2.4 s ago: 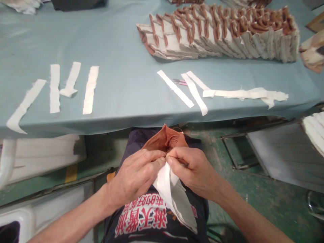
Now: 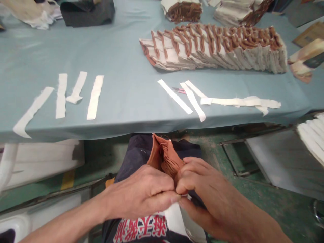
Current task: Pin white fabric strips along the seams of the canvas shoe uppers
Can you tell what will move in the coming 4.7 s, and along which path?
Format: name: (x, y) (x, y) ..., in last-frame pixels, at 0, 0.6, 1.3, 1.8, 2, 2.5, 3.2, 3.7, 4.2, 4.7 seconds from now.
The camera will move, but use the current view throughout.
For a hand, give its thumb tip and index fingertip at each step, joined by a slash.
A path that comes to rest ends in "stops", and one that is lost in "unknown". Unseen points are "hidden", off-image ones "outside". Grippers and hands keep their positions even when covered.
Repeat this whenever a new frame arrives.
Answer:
white canvas upper with brown lining: (168, 169) (177, 176) (178, 193) (176, 193) (228, 212) (220, 228) (179, 191) (182, 175) (181, 178) (167, 179)
left hand: (179, 196)/(161, 207) outside (179, 235)/(140, 229) (166, 176)/(133, 179) (186, 154)/(174, 154) (208, 178)/(208, 191) (206, 164)/(185, 167) (203, 151)/(184, 159) (204, 158)/(181, 164) (170, 156)/(168, 162)
right hand: (183, 192)/(183, 202) (195, 148)/(188, 161) (182, 157)/(171, 161) (219, 174)/(226, 185) (270, 192)/(303, 215) (226, 186)/(256, 198) (192, 163)/(206, 169) (197, 148)/(208, 159) (192, 154)/(211, 162) (185, 154)/(189, 163)

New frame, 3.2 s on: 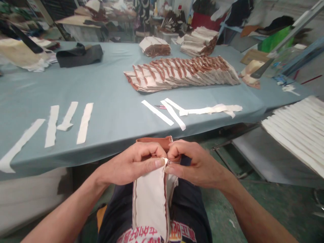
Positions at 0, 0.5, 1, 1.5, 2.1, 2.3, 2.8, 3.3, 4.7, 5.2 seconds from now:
white canvas upper with brown lining: (154, 189) (158, 176) (157, 178) (147, 182) (149, 182) (151, 180) (153, 181) (152, 180) (185, 190) (178, 184)
left hand: (169, 162)/(161, 170) (171, 154)/(161, 164) (169, 158)/(158, 167) (148, 162)/(146, 168) (145, 157)/(148, 163) (148, 161)/(153, 164) (148, 162)/(150, 163) (153, 158)/(144, 164) (168, 164)/(171, 166) (166, 159)/(161, 172)
right hand: (166, 165)/(177, 168) (170, 153)/(178, 160) (167, 159)/(180, 162) (162, 159)/(165, 166) (160, 159)/(166, 162) (157, 159)/(162, 162) (162, 163)/(168, 169) (163, 160)/(166, 168) (178, 171)/(196, 176) (172, 165)/(181, 167)

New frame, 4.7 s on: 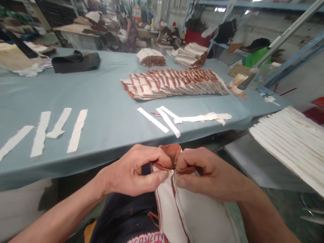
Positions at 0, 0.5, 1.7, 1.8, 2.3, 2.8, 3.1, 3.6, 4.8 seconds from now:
white canvas upper with brown lining: (180, 201) (173, 195) (169, 184) (170, 186) (165, 189) (162, 187) (160, 189) (156, 186) (157, 186)
left hand: (164, 174)/(166, 176) (161, 169)/(156, 183) (168, 168)/(156, 180) (170, 168)/(158, 182) (168, 178)/(161, 186) (165, 174)/(156, 184) (166, 175)/(158, 188) (163, 172)/(154, 183) (158, 172)/(155, 180)
right hand: (173, 181)/(190, 186) (167, 175)/(175, 177) (172, 172)/(181, 176) (172, 174)/(181, 177) (169, 175)/(175, 179) (167, 176)/(172, 176) (166, 175)/(172, 181) (166, 169)/(166, 176) (168, 167)/(166, 174)

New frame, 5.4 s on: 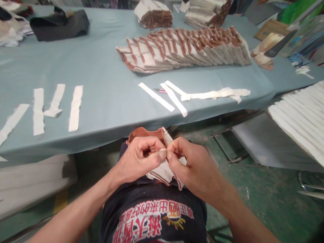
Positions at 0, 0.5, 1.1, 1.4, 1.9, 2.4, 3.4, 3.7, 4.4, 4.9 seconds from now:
white canvas upper with brown lining: (161, 165) (161, 167) (159, 162) (160, 164) (159, 161) (155, 153) (146, 131) (147, 132) (146, 134) (148, 138)
pink thread snips: (160, 90) (160, 90) (160, 90) (160, 90) (160, 90) (160, 90) (158, 86) (162, 85) (165, 88) (168, 135)
left hand: (166, 155)/(161, 161) (165, 155)/(159, 162) (158, 159)/(158, 164) (160, 157)/(159, 166) (159, 159)/(156, 165) (148, 144)/(146, 157) (146, 135)/(145, 139) (146, 136)/(145, 140) (144, 125)/(143, 135) (151, 126)/(149, 133)
right hand: (172, 154)/(172, 159) (171, 155)/(172, 161) (171, 156)/(171, 162) (170, 156)/(170, 162) (170, 156)/(169, 160) (166, 113)/(166, 120) (161, 88)/(162, 91) (162, 84)/(164, 87) (161, 83)/(164, 91) (165, 132)/(163, 134)

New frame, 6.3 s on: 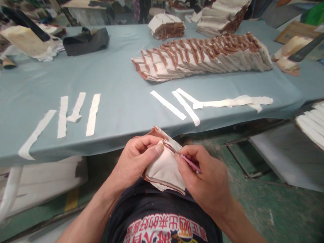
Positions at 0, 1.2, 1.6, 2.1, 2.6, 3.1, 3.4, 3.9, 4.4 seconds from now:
white canvas upper with brown lining: (163, 165) (161, 159) (161, 157) (160, 151) (159, 152) (157, 149) (155, 149) (158, 155) (164, 165)
pink thread snips: (184, 159) (177, 149) (176, 147) (182, 151) (179, 157) (180, 152) (181, 152) (179, 147) (178, 145)
left hand: (165, 145)/(168, 151) (161, 144)/(161, 155) (164, 145)/(164, 155) (166, 147)/(166, 156) (165, 148)/(164, 159) (166, 155)/(169, 162) (168, 158)/(173, 165) (167, 156)/(170, 166) (168, 158)/(165, 167)
right hand: (181, 155)/(179, 158) (172, 155)/(178, 164) (172, 153)/(177, 163) (179, 155)/(179, 157) (176, 157)/(174, 158) (174, 153)/(170, 154) (176, 155)/(173, 159) (175, 154)/(179, 162) (170, 156)/(180, 161)

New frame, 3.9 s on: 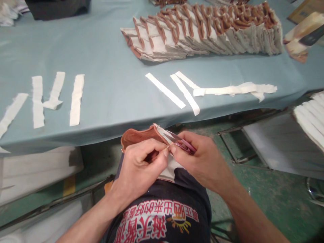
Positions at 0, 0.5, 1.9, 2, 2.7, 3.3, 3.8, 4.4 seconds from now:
white canvas upper with brown lining: (154, 148) (160, 160) (161, 152) (162, 153) (161, 154) (156, 149) (156, 148) (153, 146)
pink thread snips: (181, 142) (180, 141) (178, 155) (178, 155) (181, 155) (179, 154) (177, 157) (181, 160)
left hand: (165, 151)/(167, 161) (166, 153)/(162, 162) (167, 147)/(154, 161) (167, 146)/(156, 161) (169, 148)/(161, 161) (167, 148)/(159, 164) (165, 150)/(158, 166) (165, 152)/(161, 169)
right hand: (174, 148)/(178, 156) (168, 150)/(179, 156) (181, 148)/(172, 153) (181, 148)/(174, 154) (183, 149)/(175, 153) (177, 150)/(171, 154) (175, 153)/(168, 156) (175, 154)/(173, 157)

